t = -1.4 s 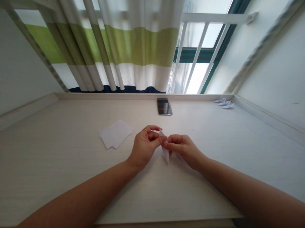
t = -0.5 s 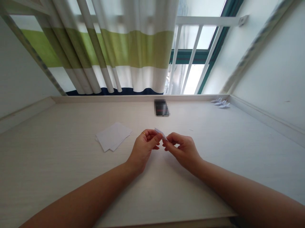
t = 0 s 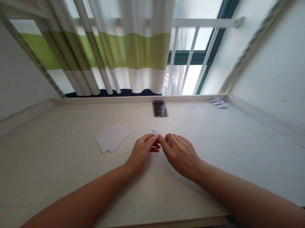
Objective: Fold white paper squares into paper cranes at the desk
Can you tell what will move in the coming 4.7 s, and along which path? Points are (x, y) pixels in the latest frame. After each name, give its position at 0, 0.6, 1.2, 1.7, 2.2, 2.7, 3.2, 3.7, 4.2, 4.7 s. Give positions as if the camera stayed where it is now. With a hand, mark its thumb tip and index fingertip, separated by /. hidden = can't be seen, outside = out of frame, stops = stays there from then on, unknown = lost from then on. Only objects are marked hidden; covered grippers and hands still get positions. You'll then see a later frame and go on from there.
partly folded white paper crane: (156, 133) (159, 143) (161, 146) (164, 146) (161, 136) (163, 138) (159, 137) (159, 138) (161, 133) (161, 133)
left hand: (160, 135)/(162, 140) (159, 136)/(159, 134) (162, 138)/(162, 136) (163, 141)/(163, 137) (163, 142)/(158, 135) (163, 141)/(159, 137) (161, 139)/(155, 136) (161, 139)/(153, 136) (161, 138)/(155, 129) (163, 140)/(163, 131)
right hand: (165, 143)/(160, 140) (166, 144)/(157, 141) (166, 145)/(161, 144) (166, 146)/(162, 146) (162, 143)/(167, 142) (162, 144)/(169, 143) (160, 144)/(164, 143) (160, 144)/(163, 146) (164, 137)/(167, 136) (163, 137)/(164, 137)

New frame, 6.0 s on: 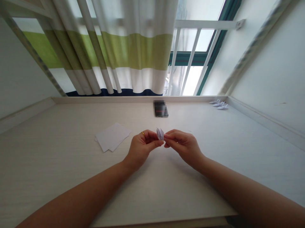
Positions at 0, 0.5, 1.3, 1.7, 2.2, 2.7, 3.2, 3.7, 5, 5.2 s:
partly folded white paper crane: (161, 135) (160, 135) (161, 135) (161, 135) (162, 134) (159, 134) (159, 133) (162, 138) (164, 143) (164, 144)
left hand: (165, 142)/(160, 138) (163, 141)/(159, 138) (163, 141)/(162, 137) (163, 139)/(162, 138) (166, 140)/(164, 137) (166, 139)/(164, 140) (164, 138)/(162, 139) (167, 144)/(162, 145) (169, 148)/(159, 150) (169, 149)/(159, 150)
right hand: (165, 140)/(164, 142) (164, 142)/(163, 141) (165, 139)/(164, 136) (163, 140)/(164, 138) (163, 139)/(167, 137) (163, 139)/(169, 134) (166, 136)/(165, 134) (165, 138)/(164, 140) (162, 142)/(164, 143) (163, 142)/(165, 144)

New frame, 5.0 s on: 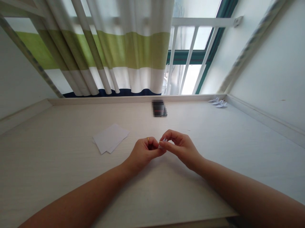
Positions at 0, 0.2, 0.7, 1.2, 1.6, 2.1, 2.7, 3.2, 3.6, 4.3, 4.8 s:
partly folded white paper crane: (163, 143) (163, 144) (164, 142) (159, 135) (159, 135) (161, 134) (160, 133) (159, 136) stops
left hand: (167, 148)/(158, 150) (167, 149)/(157, 151) (167, 147)/(159, 150) (162, 139)/(155, 136) (163, 141)/(153, 137) (161, 142)/(157, 135) (161, 141)/(157, 139) (159, 143)/(156, 140) (158, 142)/(157, 141) (162, 140)/(153, 134) (161, 141)/(150, 136)
right hand: (160, 142)/(162, 143) (161, 142)/(164, 144) (163, 142)/(165, 133) (162, 144)/(164, 131) (163, 142)/(166, 135) (163, 143)/(164, 137) (164, 141)/(161, 139) (166, 144)/(160, 145) (166, 145)/(161, 146) (163, 141)/(164, 138) (162, 140)/(164, 141)

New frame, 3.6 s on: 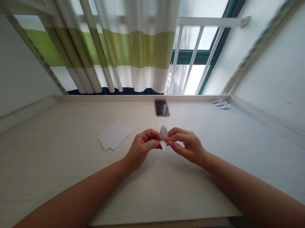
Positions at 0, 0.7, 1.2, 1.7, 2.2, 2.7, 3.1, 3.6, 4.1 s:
left hand: (161, 141)/(161, 139) (165, 139)/(156, 132) (165, 139)/(153, 134) (164, 138)/(153, 133) (164, 136)/(151, 131) (163, 134)/(165, 136) (165, 138)/(167, 141) (164, 136)/(160, 128) (164, 140)/(161, 134)
right hand: (169, 144)/(165, 144) (167, 140)/(167, 137) (166, 139)/(167, 140) (164, 139)/(166, 141) (163, 139)/(167, 143) (163, 140)/(166, 142) (164, 142)/(170, 138) (164, 139)/(168, 132) (165, 141)/(167, 134)

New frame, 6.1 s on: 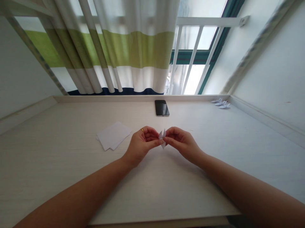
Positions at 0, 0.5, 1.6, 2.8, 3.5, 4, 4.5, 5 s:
partly folded white paper crane: (163, 139) (163, 136) (162, 136) (161, 138) (163, 145) (164, 150) (162, 144) (162, 146)
left hand: (164, 141)/(158, 134) (164, 139)/(162, 138) (163, 137)/(160, 140) (163, 137)/(163, 138) (167, 143)/(163, 146) (169, 148)/(164, 149) (166, 141)/(163, 142) (167, 141)/(166, 144)
right hand: (164, 138)/(166, 136) (165, 137)/(165, 139) (163, 137)/(164, 142) (163, 139)/(163, 144) (165, 138)/(166, 136) (166, 140)/(169, 144) (168, 134)/(167, 137) (168, 138)/(167, 139)

